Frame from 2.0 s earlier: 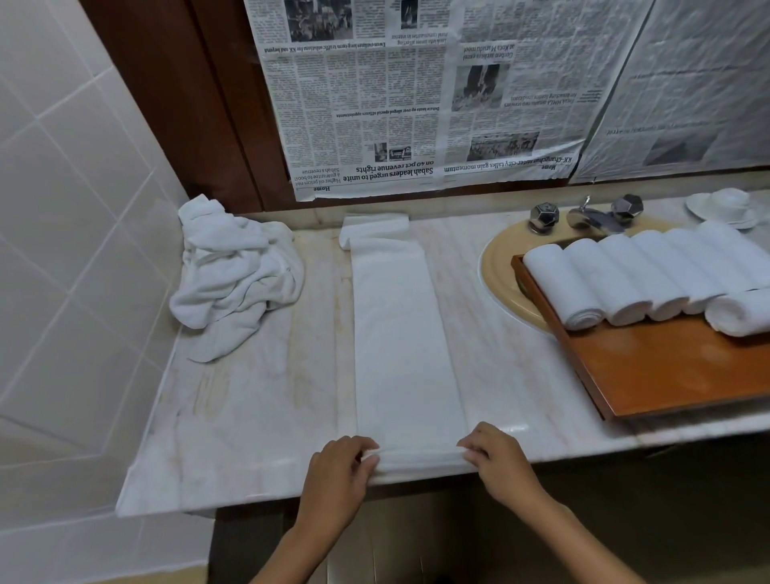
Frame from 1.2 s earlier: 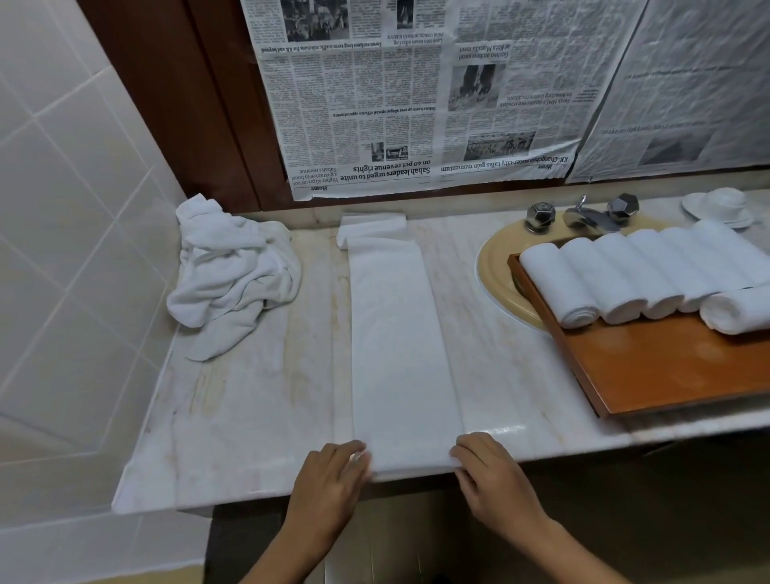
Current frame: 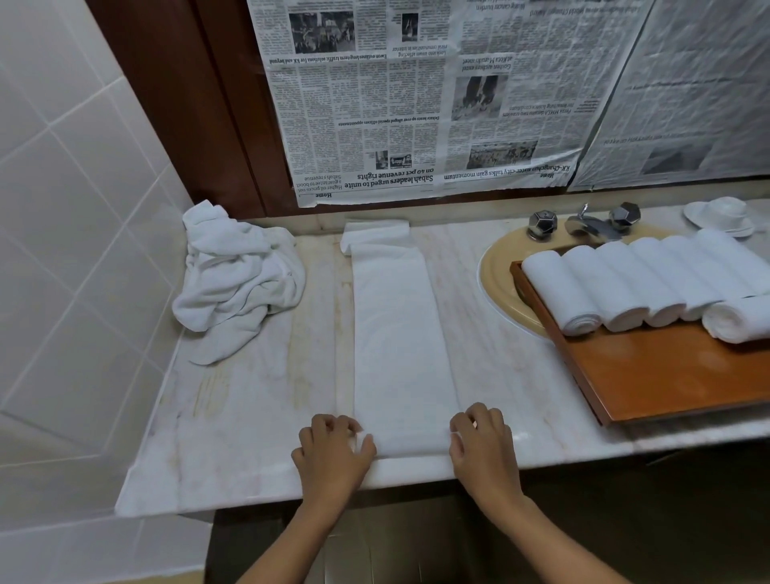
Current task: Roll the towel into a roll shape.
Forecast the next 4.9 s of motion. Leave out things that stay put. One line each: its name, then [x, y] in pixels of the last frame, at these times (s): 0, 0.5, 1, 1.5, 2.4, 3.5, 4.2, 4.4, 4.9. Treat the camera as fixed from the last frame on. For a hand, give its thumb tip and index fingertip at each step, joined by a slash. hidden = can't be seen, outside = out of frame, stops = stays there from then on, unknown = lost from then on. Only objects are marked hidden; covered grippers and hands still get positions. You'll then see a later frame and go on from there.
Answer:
left hand: [369, 429]/[357, 422] [373, 463]/[375, 446] [361, 433]/[360, 421] [356, 447]/[361, 438] [368, 447]/[364, 437] [369, 499]/[373, 453] [373, 451]/[378, 433] [367, 435]/[379, 428] [367, 457]/[380, 438]
right hand: [457, 450]/[455, 437] [456, 463]/[447, 443] [441, 428]/[446, 424] [440, 460]/[430, 444] [444, 444]/[440, 432] [446, 484]/[437, 446] [436, 443]/[439, 444] [435, 441]/[450, 442] [435, 452]/[424, 439]

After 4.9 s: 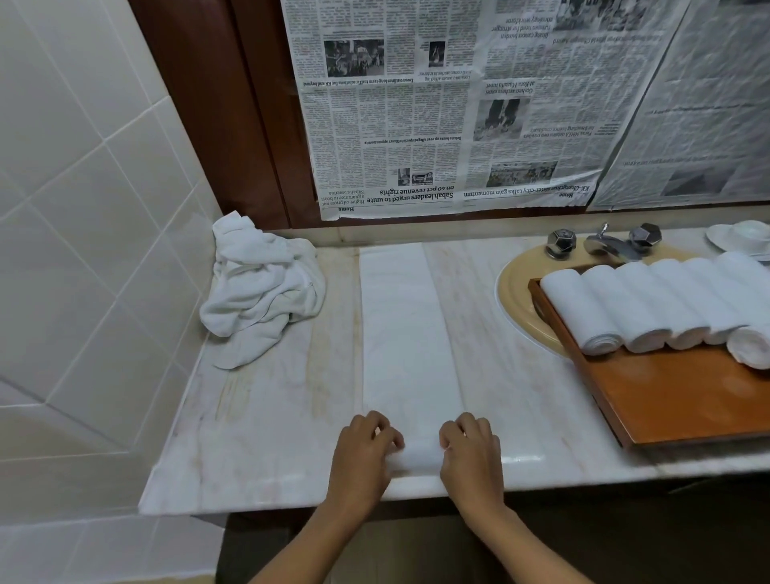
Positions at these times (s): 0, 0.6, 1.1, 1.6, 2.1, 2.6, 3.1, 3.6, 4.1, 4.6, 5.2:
white hand towel: [408, 364] [407, 358] [410, 371] [409, 371] [406, 377] [409, 382] [406, 385] [407, 390] [406, 388] [407, 400] [404, 400]
left hand: [383, 468]/[397, 449] [392, 484]/[394, 439] [394, 447]/[402, 425] [392, 425]/[392, 412] [378, 416]/[373, 422] [401, 466]/[393, 441] [397, 434]/[397, 419] [395, 473]/[401, 453] [401, 484]/[399, 425] [400, 464]/[398, 438] [399, 485]/[393, 447]
right hand: [451, 467]/[441, 452] [446, 477]/[441, 443] [441, 432]/[440, 434] [422, 484]/[428, 446] [422, 460]/[421, 429] [418, 446]/[422, 419] [422, 442]/[420, 417] [425, 443]/[430, 422] [434, 499]/[430, 445] [430, 438]/[424, 417] [426, 470]/[429, 445]

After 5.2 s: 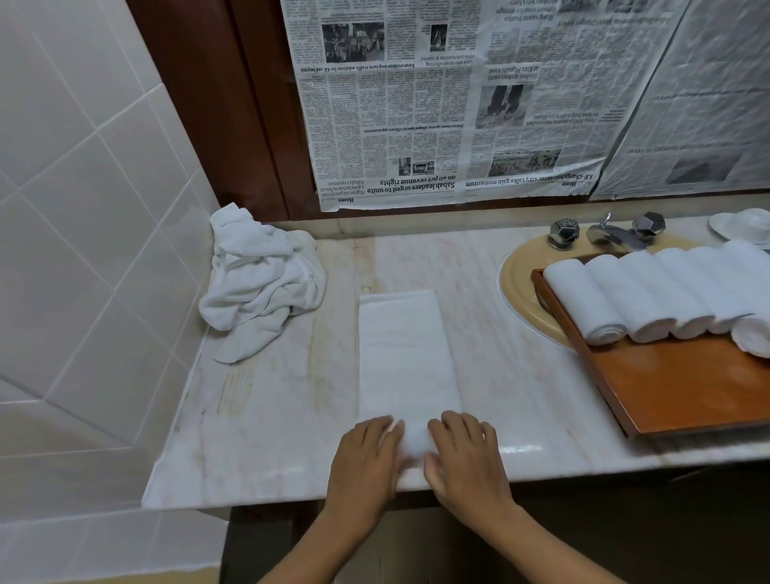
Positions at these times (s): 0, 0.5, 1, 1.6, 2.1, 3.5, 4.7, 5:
white hand towel: [408, 393] [408, 388] [410, 409] [409, 402] [409, 412] [411, 411] [416, 439] [411, 435]
left hand: [404, 478]/[398, 439] [386, 475]/[392, 428] [394, 435]/[399, 405] [402, 475]/[394, 423] [406, 427]/[403, 400] [404, 418]/[397, 384] [402, 414]/[403, 402] [393, 428]/[395, 415]
right hand: [431, 462]/[434, 437] [441, 472]/[432, 427] [424, 443]/[428, 426] [414, 462]/[427, 423] [413, 425]/[417, 408] [414, 410]/[422, 388] [419, 424]/[434, 406] [419, 441]/[427, 426]

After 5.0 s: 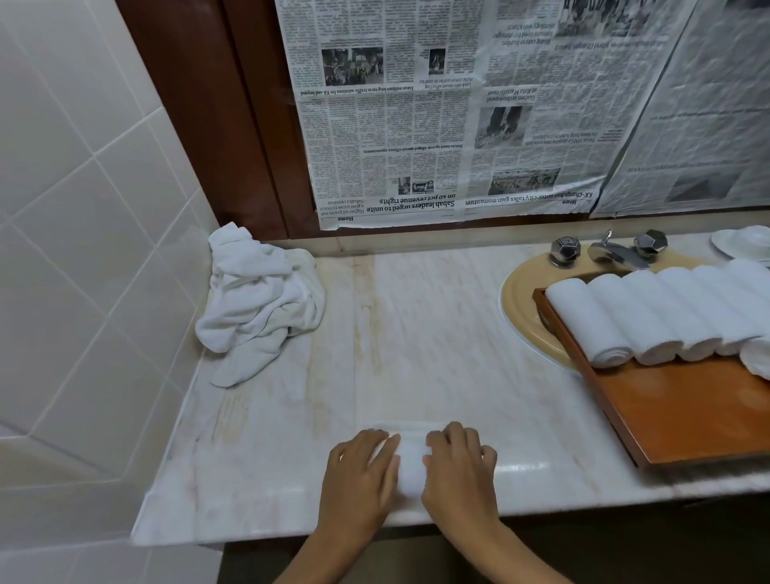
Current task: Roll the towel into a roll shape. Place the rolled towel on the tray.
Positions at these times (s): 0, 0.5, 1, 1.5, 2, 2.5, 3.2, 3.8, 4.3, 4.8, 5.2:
white hand towel: [411, 465] [408, 434] [412, 470] [577, 423] [719, 358] [722, 359] [731, 348] hidden hidden hidden hidden
white hand towel: [245, 288] [245, 288] [245, 288] [245, 288] [245, 288] [245, 288] [245, 288] [245, 288] [245, 288] [242, 295] [275, 290]
left hand: [393, 458]/[395, 443] [384, 392]/[387, 405] [387, 412]/[399, 419] [474, 392]/[471, 382] [519, 356]/[507, 336] [517, 350]/[505, 330] [517, 355]/[507, 336] [411, 395]/[408, 373] [247, 330]/[214, 312] [215, 317]/[217, 313] [248, 227]/[254, 222]
right hand: [420, 471]/[428, 455] [406, 453]/[419, 399] [396, 493]/[427, 460] [560, 419]/[575, 425] [709, 349]/[710, 365] [730, 349]/[733, 385] [709, 347]/outside [445, 364]/[449, 347] [407, 341]/[416, 315] [406, 337]/[416, 312] [345, 276]/[345, 247]

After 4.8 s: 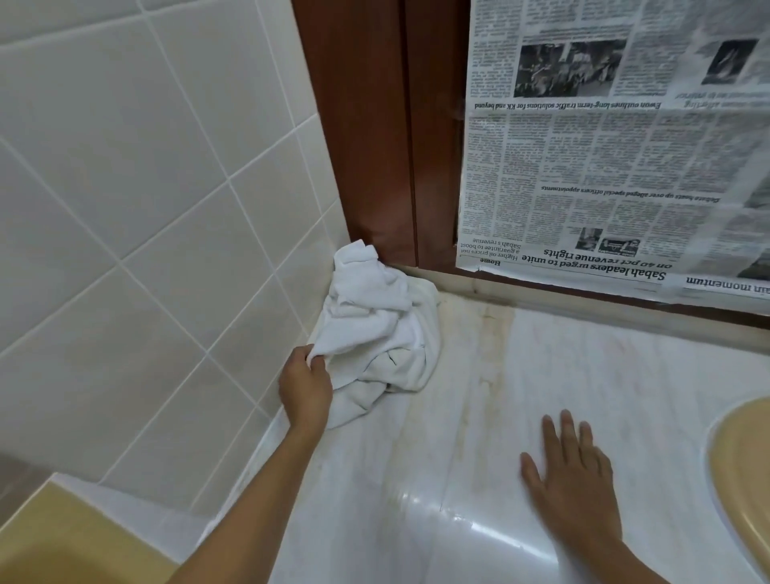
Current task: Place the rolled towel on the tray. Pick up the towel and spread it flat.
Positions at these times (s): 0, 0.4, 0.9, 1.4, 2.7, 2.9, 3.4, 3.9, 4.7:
white hand towel: [357, 307] [387, 321] [501, 316] [516, 366] [476, 450] [485, 447] [473, 486] [480, 494] [470, 494]
left hand: [312, 359]/[317, 352] [359, 296]/[367, 291] [573, 173]/[597, 174] [563, 246]/[582, 245] [404, 511]/[376, 476] [406, 514]/[402, 498] [425, 491]/[402, 483] [414, 525]/[389, 550] [397, 520]/[378, 523]
right hand: [531, 457]/[554, 418] [468, 367]/[479, 321] [573, 268]/[529, 241] [704, 426]/[710, 415] [633, 552]/[646, 566] [652, 538]/[648, 545] [622, 551]/[650, 578] outside/[667, 567] [630, 533]/[647, 528]

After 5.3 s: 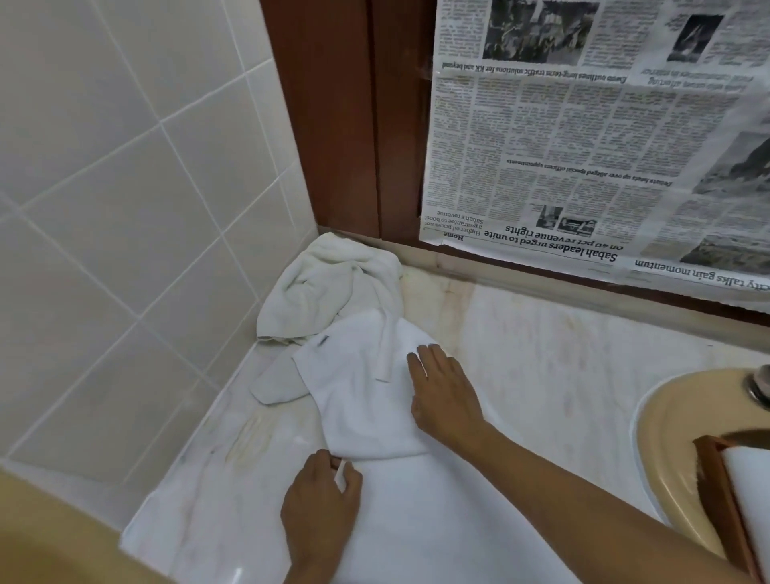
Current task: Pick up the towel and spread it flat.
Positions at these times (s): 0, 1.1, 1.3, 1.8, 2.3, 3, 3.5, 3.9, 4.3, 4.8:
white hand towel: [409, 464] [462, 441] [460, 449] [473, 476] [481, 484] [486, 421] [488, 394] [489, 405] [480, 456] [477, 469]
left hand: [352, 465]/[340, 477] [350, 470]/[340, 477] [350, 471]/[340, 479] [376, 460]/[353, 487] [373, 488]/[360, 502] [458, 393]/[445, 361] [480, 315]/[474, 295] [455, 340]/[438, 318] [413, 452]/[393, 412] [422, 388]/[401, 356]
right hand: [430, 409]/[422, 368] [534, 385]/[557, 365] [498, 457]/[513, 436] [576, 540]/[616, 539] [583, 575]/outside [525, 402]/[542, 378] [517, 331]/[522, 309] [542, 377]/[565, 353] [549, 474]/[575, 446] [556, 433]/[581, 406]

